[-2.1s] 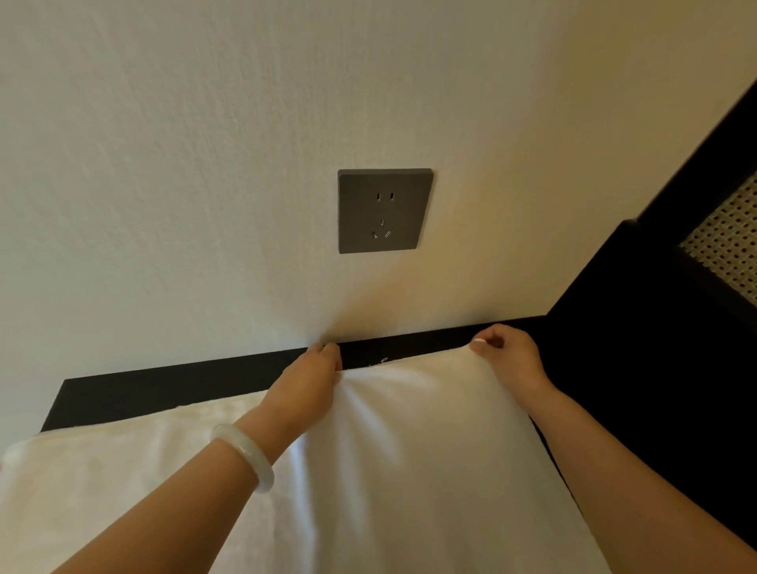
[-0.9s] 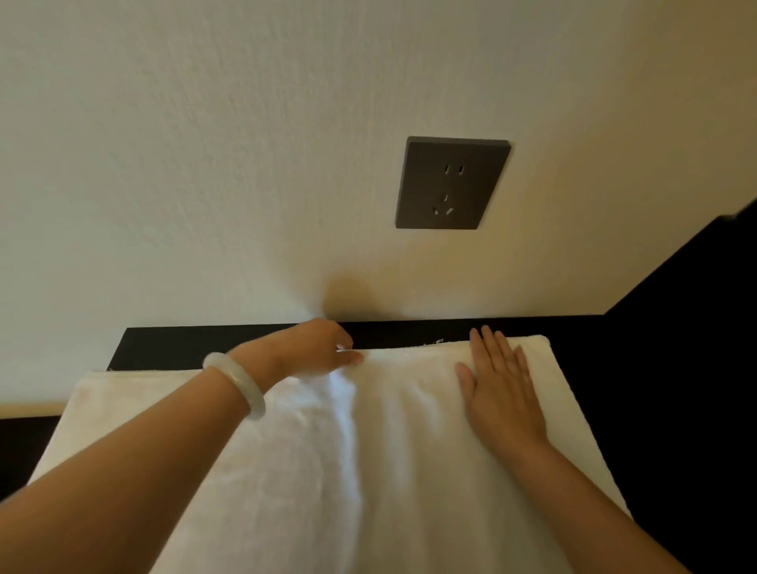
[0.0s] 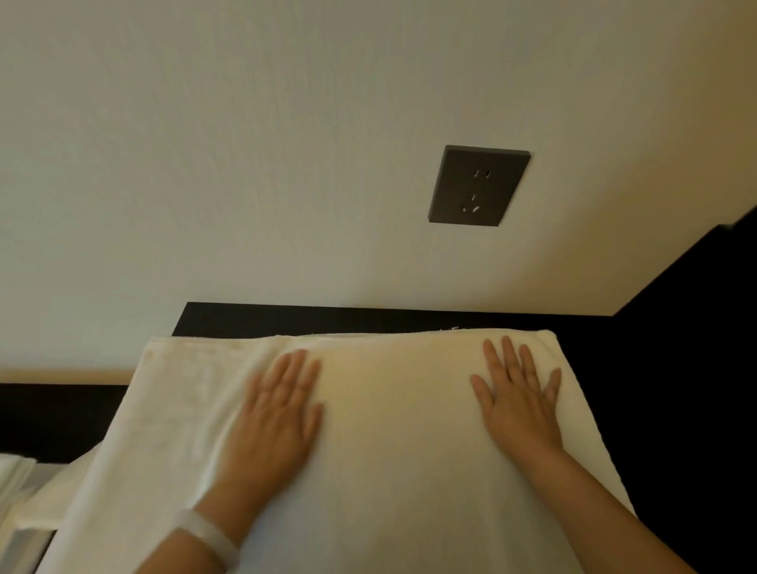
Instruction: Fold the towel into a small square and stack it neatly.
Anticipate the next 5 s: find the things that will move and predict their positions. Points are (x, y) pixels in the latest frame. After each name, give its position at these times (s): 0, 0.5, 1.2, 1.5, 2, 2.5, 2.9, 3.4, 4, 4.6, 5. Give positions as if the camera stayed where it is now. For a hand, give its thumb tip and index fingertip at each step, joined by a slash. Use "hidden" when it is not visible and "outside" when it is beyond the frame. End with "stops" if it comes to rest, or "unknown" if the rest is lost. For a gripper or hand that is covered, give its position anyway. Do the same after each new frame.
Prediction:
white towel: (355, 467) (365, 476) (395, 456) (394, 439) (383, 438) (394, 438) (381, 438) (380, 450) (383, 488) (374, 507) (388, 532)
left hand: (318, 404)/(313, 370) (361, 470)/(354, 423) (314, 398)/(316, 364) (340, 403)/(348, 361) (289, 360)/(284, 338) (368, 379)/(361, 354) (370, 379)/(366, 345) (371, 376)/(365, 340) (372, 413)/(362, 365) (454, 507)/(453, 451) (455, 536)/(446, 481)
right hand: (478, 373)/(492, 338) (491, 371)/(502, 336) (432, 390)/(436, 351) (392, 369)/(397, 351) (366, 384)/(369, 352) (381, 372)/(383, 340) (497, 347)/(507, 316) (520, 375)/(525, 336) (544, 402)/(560, 368) (617, 512)/(624, 459) (514, 495)/(522, 448)

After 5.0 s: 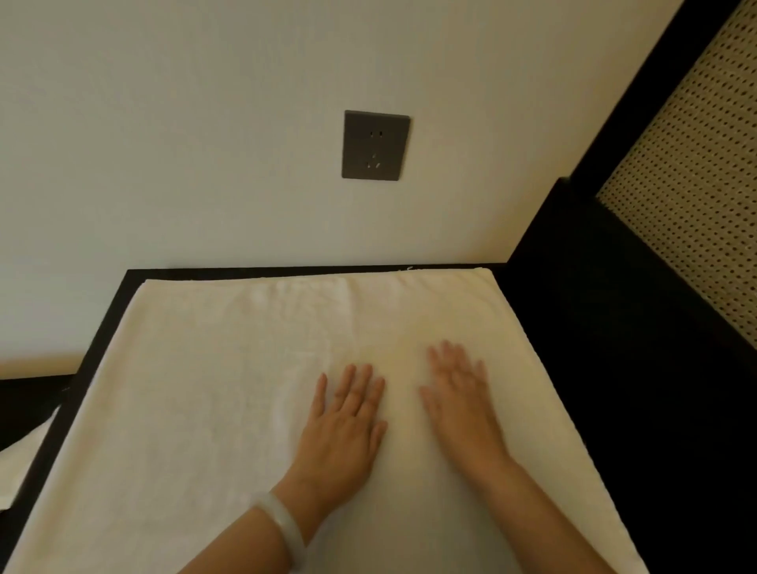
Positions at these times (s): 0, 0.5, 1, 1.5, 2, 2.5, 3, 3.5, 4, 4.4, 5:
white towel: (325, 432) (339, 440) (336, 430) (323, 420) (327, 419) (333, 431) (311, 436) (301, 437) (305, 429) (311, 421) (313, 420)
left hand: (378, 424)/(373, 391) (172, 386)/(156, 355) (136, 400)/(111, 370) (203, 395)/(191, 354) (277, 419)/(278, 382) (283, 439)/(285, 396) (349, 436)/(349, 393) (348, 435)/(348, 391) (354, 430)/(362, 423) (350, 409)/(362, 420) (323, 417)/(346, 429)
right hand: (422, 387)/(432, 358) (372, 402)/(380, 378) (284, 410)/(298, 381) (381, 369)/(396, 333) (301, 413)/(306, 380) (312, 420)/(315, 385) (438, 405)/(444, 366) (534, 414)/(546, 392) (535, 408)/(542, 400) (539, 388)/(538, 384) (544, 398)/(547, 404)

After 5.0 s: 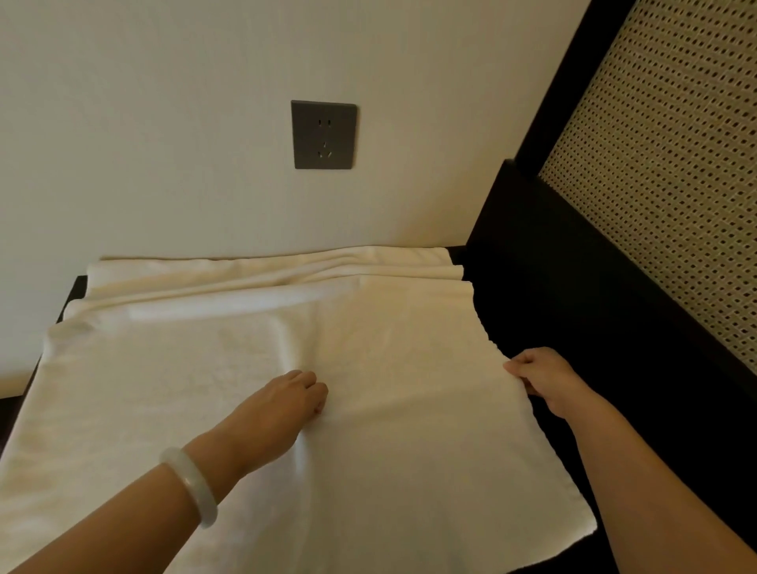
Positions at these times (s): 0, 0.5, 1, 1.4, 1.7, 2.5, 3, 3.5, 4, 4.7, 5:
white towel: (284, 408) (298, 417) (300, 416) (298, 411) (297, 408) (291, 411) (297, 419) (308, 413) (271, 422) stops
left hand: (293, 404)/(316, 413) (245, 412)/(242, 402) (198, 427)/(201, 412) (72, 435)/(10, 440) (27, 431)/(21, 445) (68, 425)/(46, 423) (155, 447)/(146, 414) (157, 365)/(143, 334) (304, 472)/(318, 450) (279, 492)/(295, 495) (252, 514)/(269, 504)
right hand: (505, 367)/(508, 372) (357, 387)/(357, 365) (328, 398)/(340, 366) (255, 414)/(267, 381) (252, 407)/(267, 377) (244, 418)/(266, 375) (358, 399)/(376, 372) (367, 336)/(381, 306) (490, 397)/(506, 392) (507, 408)/(517, 417) (507, 404)/(521, 409)

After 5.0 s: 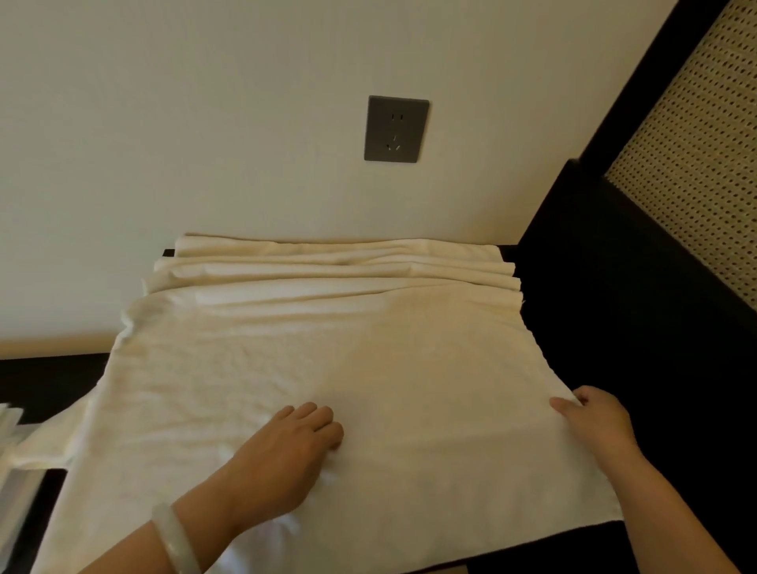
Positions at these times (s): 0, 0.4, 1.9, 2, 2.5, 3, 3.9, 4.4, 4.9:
white towel: (331, 391) (347, 398) (344, 366) (345, 366) (342, 371) (365, 367) (361, 371) (364, 343) (348, 327)
left hand: (311, 471)/(329, 463) (326, 463)/(321, 416) (236, 412)/(222, 364) (282, 413)/(267, 381) (150, 470)/(120, 421) (113, 480)/(43, 463) (52, 451)/(85, 433) (81, 391)/(88, 379) (159, 300)/(157, 322)
right hand: (556, 403)/(570, 409) (366, 411)/(371, 377) (437, 365)/(454, 333) (409, 370)/(424, 337) (469, 400)/(485, 362) (280, 464)/(286, 424) (261, 501)/(265, 411) (400, 419)/(392, 414) (385, 285)/(388, 283)

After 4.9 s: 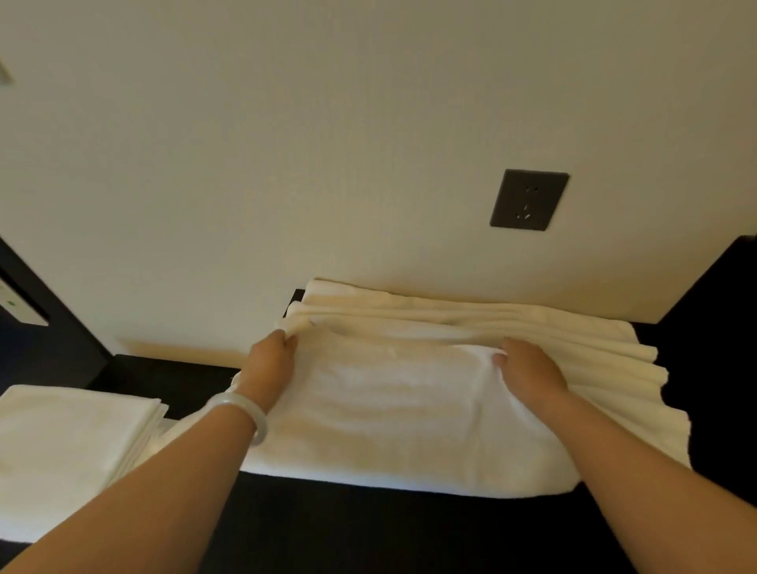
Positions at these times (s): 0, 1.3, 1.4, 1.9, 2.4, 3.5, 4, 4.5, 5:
white towel: (455, 391) (434, 431) (439, 417) (440, 383) (419, 375) (409, 377) (396, 377) (358, 395) (362, 396)
left hand: (291, 336)/(287, 356) (217, 355)/(232, 396) (236, 314)/(231, 362) (294, 322)/(289, 335) (289, 310)/(286, 324) (334, 329)/(326, 305) (282, 364)/(263, 335) (247, 427)/(225, 393) (239, 458)/(223, 429)
right hand: (497, 352)/(499, 349) (619, 411)/(629, 418) (588, 339)/(589, 354) (495, 348)/(506, 356) (486, 322)/(503, 332) (402, 328)/(411, 308) (342, 344)/(354, 318) (260, 346)/(269, 320) (258, 331)/(274, 303)

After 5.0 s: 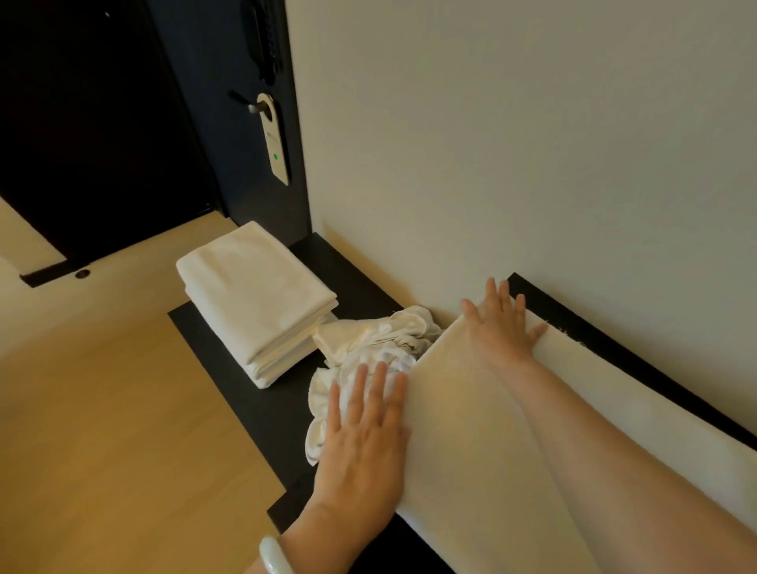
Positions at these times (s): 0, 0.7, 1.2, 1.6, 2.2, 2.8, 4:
white towel: (556, 456) (578, 484) (603, 527) (622, 553) outside (625, 554) (625, 540)
left hand: (404, 424)/(397, 380) (386, 433)/(369, 403) (371, 426)/(362, 442) (481, 493)/(474, 443) (571, 523)/(573, 452) (565, 510)/(570, 462) outside
right hand: (466, 301)/(491, 279) (463, 377)/(482, 347) (491, 488)/(511, 439) (486, 489)/(510, 451) (595, 561)/(614, 536) outside/(648, 540) outside

